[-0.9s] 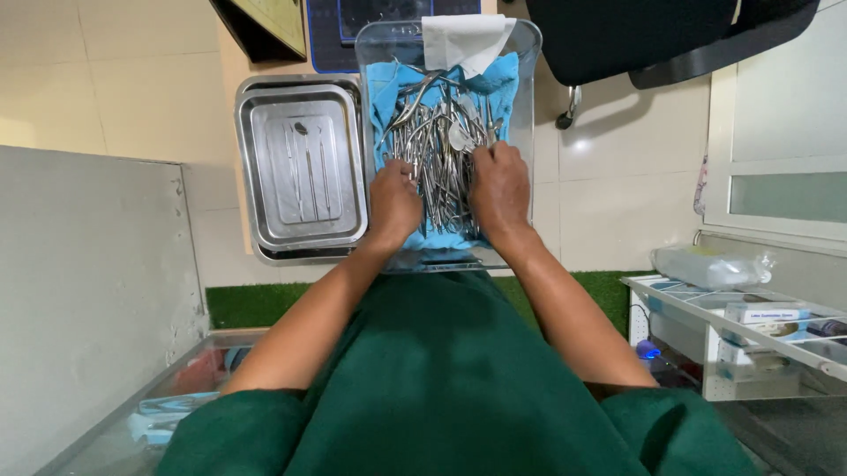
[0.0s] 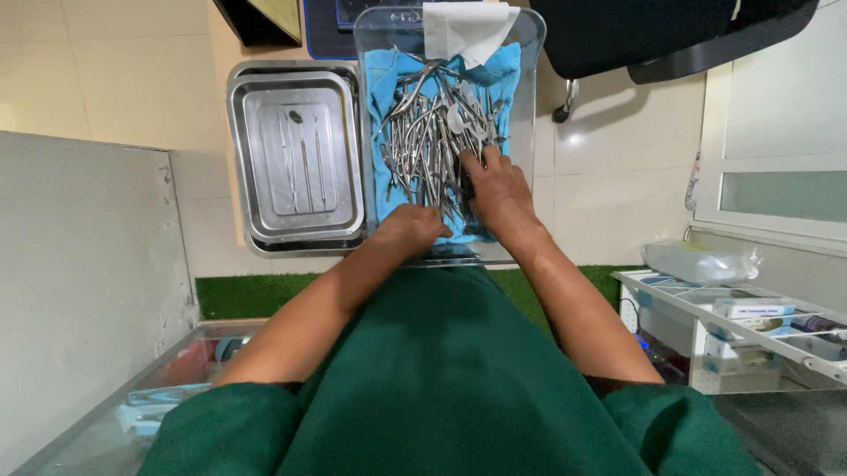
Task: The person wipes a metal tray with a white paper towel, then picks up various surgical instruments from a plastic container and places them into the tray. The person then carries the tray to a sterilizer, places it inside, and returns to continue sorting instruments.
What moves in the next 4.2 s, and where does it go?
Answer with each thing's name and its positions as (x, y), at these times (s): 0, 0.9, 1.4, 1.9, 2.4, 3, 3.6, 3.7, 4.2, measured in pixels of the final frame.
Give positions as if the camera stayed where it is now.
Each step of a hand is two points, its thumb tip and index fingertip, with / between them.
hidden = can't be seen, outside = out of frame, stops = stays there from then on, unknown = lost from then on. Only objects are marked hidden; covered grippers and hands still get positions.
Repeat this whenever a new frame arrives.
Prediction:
stainless steel tray: (298, 157) (298, 157) (298, 157) (298, 157) (298, 157) (336, 161) (338, 171) (339, 175) (288, 186)
thin metal dental instrument: hidden hidden (463, 211) (346, 196) (320, 156) (326, 174) stops
left hand: (431, 231)/(448, 232) (422, 234)/(431, 233) (456, 209)/(469, 184) (383, 182)/(376, 155) (352, 157)/(345, 140) (336, 167)/(319, 149) (338, 186)/(327, 187) (335, 191)/(327, 191) (278, 216)/(273, 211)
right hand: (474, 202)/(464, 157) (460, 222)/(469, 217) (490, 206)/(496, 199) (465, 210)/(471, 205) (404, 214)/(411, 211) (394, 206)/(416, 181) (398, 225)/(410, 196) (398, 227)/(410, 199) (393, 223)/(401, 200)

